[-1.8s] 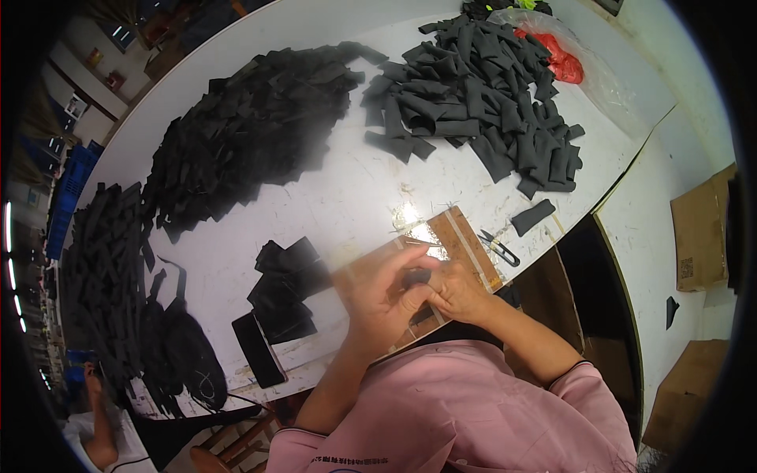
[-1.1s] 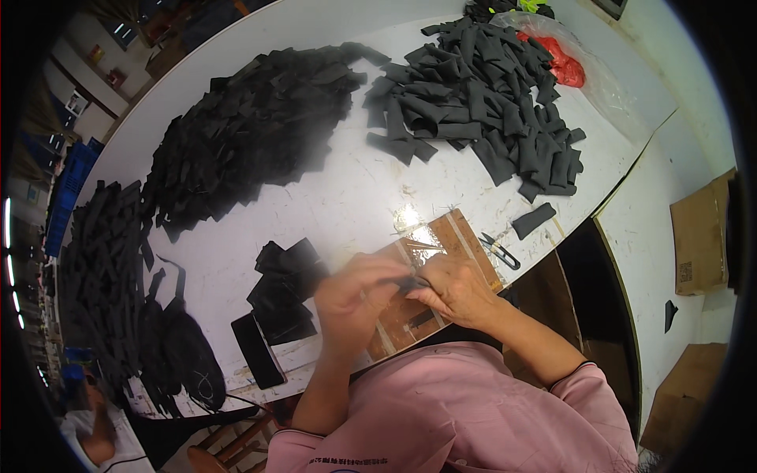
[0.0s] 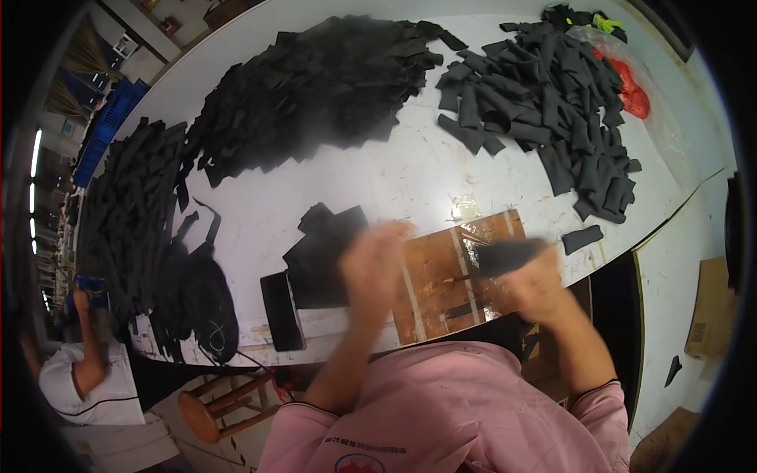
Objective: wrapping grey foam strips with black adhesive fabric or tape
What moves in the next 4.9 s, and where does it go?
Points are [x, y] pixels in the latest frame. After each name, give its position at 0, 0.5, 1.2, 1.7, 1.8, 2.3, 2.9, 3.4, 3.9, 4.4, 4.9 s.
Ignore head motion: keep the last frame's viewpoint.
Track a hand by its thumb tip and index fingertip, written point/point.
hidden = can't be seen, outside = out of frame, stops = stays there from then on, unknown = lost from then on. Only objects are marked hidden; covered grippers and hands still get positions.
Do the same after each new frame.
dark grey fabric sleeve: hidden hidden [403, 243] [399, 248] [401, 246] [436, 286] [437, 286] [419, 282] [425, 299] [460, 319] [458, 272]
left hand: [387, 240]/[389, 232] [315, 202]/[312, 201] [373, 256]/[378, 246] [369, 262]/[376, 256] [373, 261]/[374, 257] [400, 310]/[408, 312] [419, 315]/[416, 306] [414, 311]/[413, 303] [408, 307]/[405, 291] [448, 302]/[449, 290] [435, 262]/[455, 242]
right hand: [494, 262]/[501, 255] [433, 320]/[440, 320] [444, 328]/[452, 329] [440, 329]/[450, 333] [436, 329]/[445, 332] [434, 297]/[425, 292] [438, 296]/[434, 307] [436, 310]/[437, 303] [436, 313]/[434, 315] [478, 309]/[478, 311] [474, 253]/[470, 268]

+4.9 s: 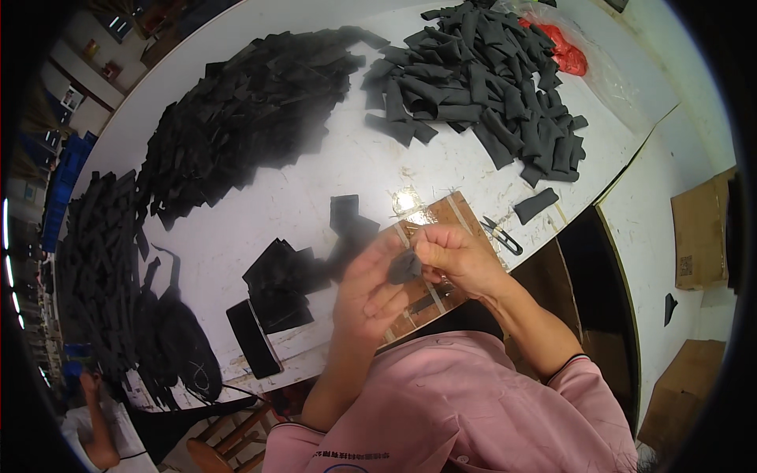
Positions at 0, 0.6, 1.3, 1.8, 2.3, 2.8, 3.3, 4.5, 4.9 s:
dark grey fabric sleeve: [405, 266] [424, 279] [410, 265] [405, 269] [408, 276] [427, 264] [424, 266] [405, 262] hidden
dark grey fabric sleeve: [344, 210] [344, 210] [344, 210] [344, 210] [344, 210] [344, 210] [344, 210] [344, 210] [319, 194]
left hand: [379, 260]/[395, 236] [399, 266]/[402, 233] [400, 260]/[393, 240] [417, 268]/[412, 253] [416, 270]/[425, 258] [439, 272]/[435, 261] [430, 266]/[430, 252] [355, 230]/[354, 222] [309, 198]/[302, 198]
right hand: [416, 244]/[416, 260] [411, 241]/[415, 257] [416, 241]/[415, 253] [418, 280]/[430, 266] [415, 280]/[418, 264] [412, 282]/[412, 266] [412, 283]/[412, 268] [417, 275]/[422, 265] [420, 287]/[424, 301]

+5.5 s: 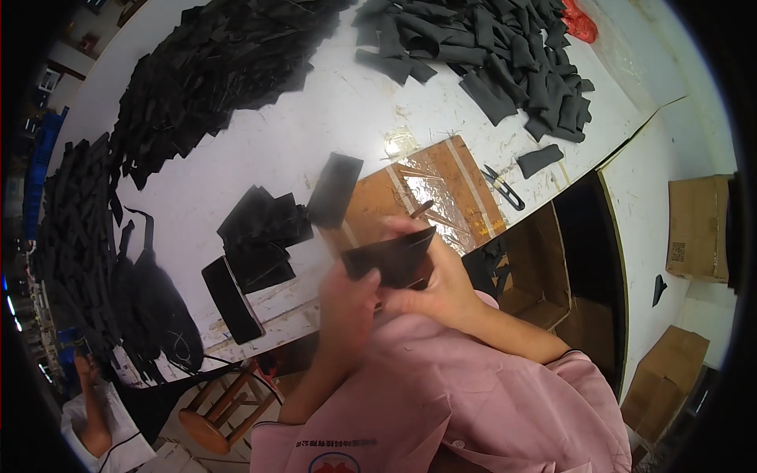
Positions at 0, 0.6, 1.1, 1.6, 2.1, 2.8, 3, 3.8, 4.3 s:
dark grey fabric sleeve: [389, 259] [408, 260] [416, 254] [405, 268] [395, 244] [415, 307] [421, 267] [402, 214] [396, 216]
left hand: [374, 273]/[376, 250] [380, 269]/[379, 262] [405, 262]/[403, 266] [386, 267]/[389, 260] [383, 261]/[379, 257] [401, 310]/[406, 267] [403, 278]/[405, 262] [382, 206]/[389, 175] [382, 222]/[384, 206]
right hand: [384, 287]/[389, 228] [409, 258]/[417, 256] [430, 261]/[431, 251] [418, 283]/[422, 266] [408, 258]/[410, 250] [423, 259]/[416, 270] [434, 256]/[431, 259] [410, 194]/[409, 211] [402, 239]/[427, 219]

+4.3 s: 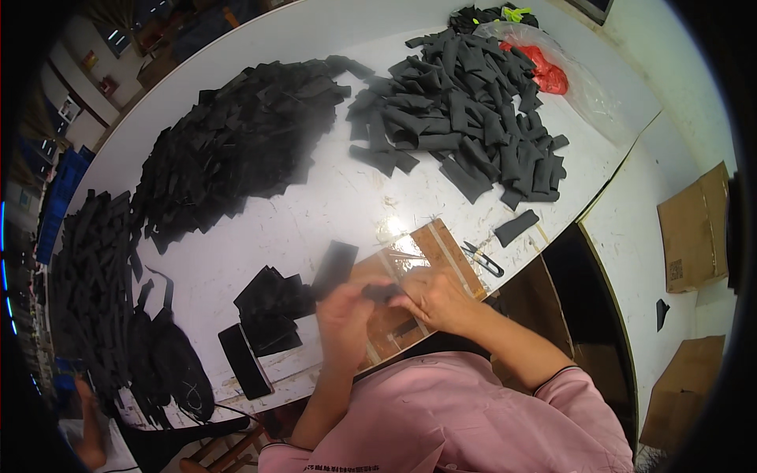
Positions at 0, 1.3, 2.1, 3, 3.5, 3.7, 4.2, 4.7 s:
dark grey fabric sleeve: [381, 292] [386, 291] [418, 180] stops
dark grey fabric sleeve: [335, 267] [335, 267] [340, 275] [387, 318] [396, 325] [398, 325] [393, 319] [391, 319]
left hand: [368, 297]/[370, 285] [361, 285]/[367, 277] [323, 265]/[318, 266] [373, 339]/[375, 337] [382, 328]/[383, 322] [382, 329]/[376, 318] [386, 330]/[381, 330] [384, 328]/[383, 327]
right hand: [389, 310]/[409, 293] [416, 301]/[413, 296] [428, 271]/[425, 268] [391, 326]/[400, 322] [392, 337]/[400, 329] [395, 334]/[403, 327] [405, 329]/[409, 325] [393, 347]/[397, 327]

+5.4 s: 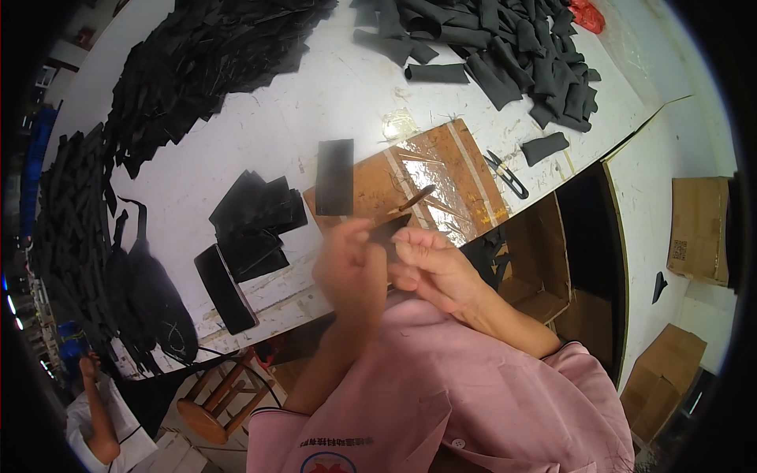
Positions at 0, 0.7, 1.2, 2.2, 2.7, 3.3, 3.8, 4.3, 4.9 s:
dark grey fabric sleeve: [389, 234] [421, 249] [403, 218] [407, 213] [368, 201] [429, 195] [396, 196] hidden hidden
dark grey fabric sleeve: [335, 177] [335, 177] [335, 177] [335, 177] [335, 177] [335, 177] [335, 177] [328, 156] [405, 235]
left hand: [373, 247]/[371, 233] [400, 264]/[398, 252] [354, 186]/[394, 161] [393, 210]/[388, 181] [355, 205]/[357, 196] [444, 211]/[438, 198] [346, 177]/[350, 173] [314, 173]/[314, 180] [403, 266]/[411, 272]
right hand: [402, 246]/[399, 252] [423, 260]/[429, 254] [436, 176]/[442, 193] [407, 185]/[410, 199] [407, 222]/[429, 198] [408, 219]/[411, 213] [407, 217]/[426, 210] [391, 259]/[402, 252] [410, 236]/[417, 233]

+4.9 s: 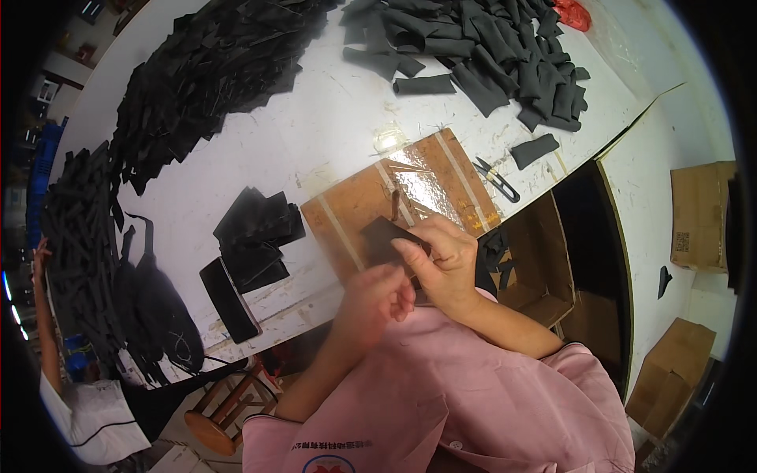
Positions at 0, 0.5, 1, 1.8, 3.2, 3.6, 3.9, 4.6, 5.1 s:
dark grey fabric sleeve: [392, 241] [403, 252] [408, 248] [397, 250] [391, 272] [384, 201] [414, 229] [379, 196] [406, 195]
left hand: [395, 272]/[404, 278] [379, 242]/[380, 231] [380, 253]/[375, 242] [391, 259]/[391, 257] [392, 252]/[384, 236] [355, 191]/[372, 167] [388, 218]/[389, 181] [366, 211]/[367, 197] [418, 213]/[424, 201]
right hand: [400, 243]/[407, 240] [403, 265]/[416, 255] [409, 256]/[419, 251] [399, 274]/[406, 251] [419, 245]/[426, 244] [405, 177]/[412, 201] [400, 191]/[403, 207] [391, 227]/[409, 201] [398, 219]/[400, 209]

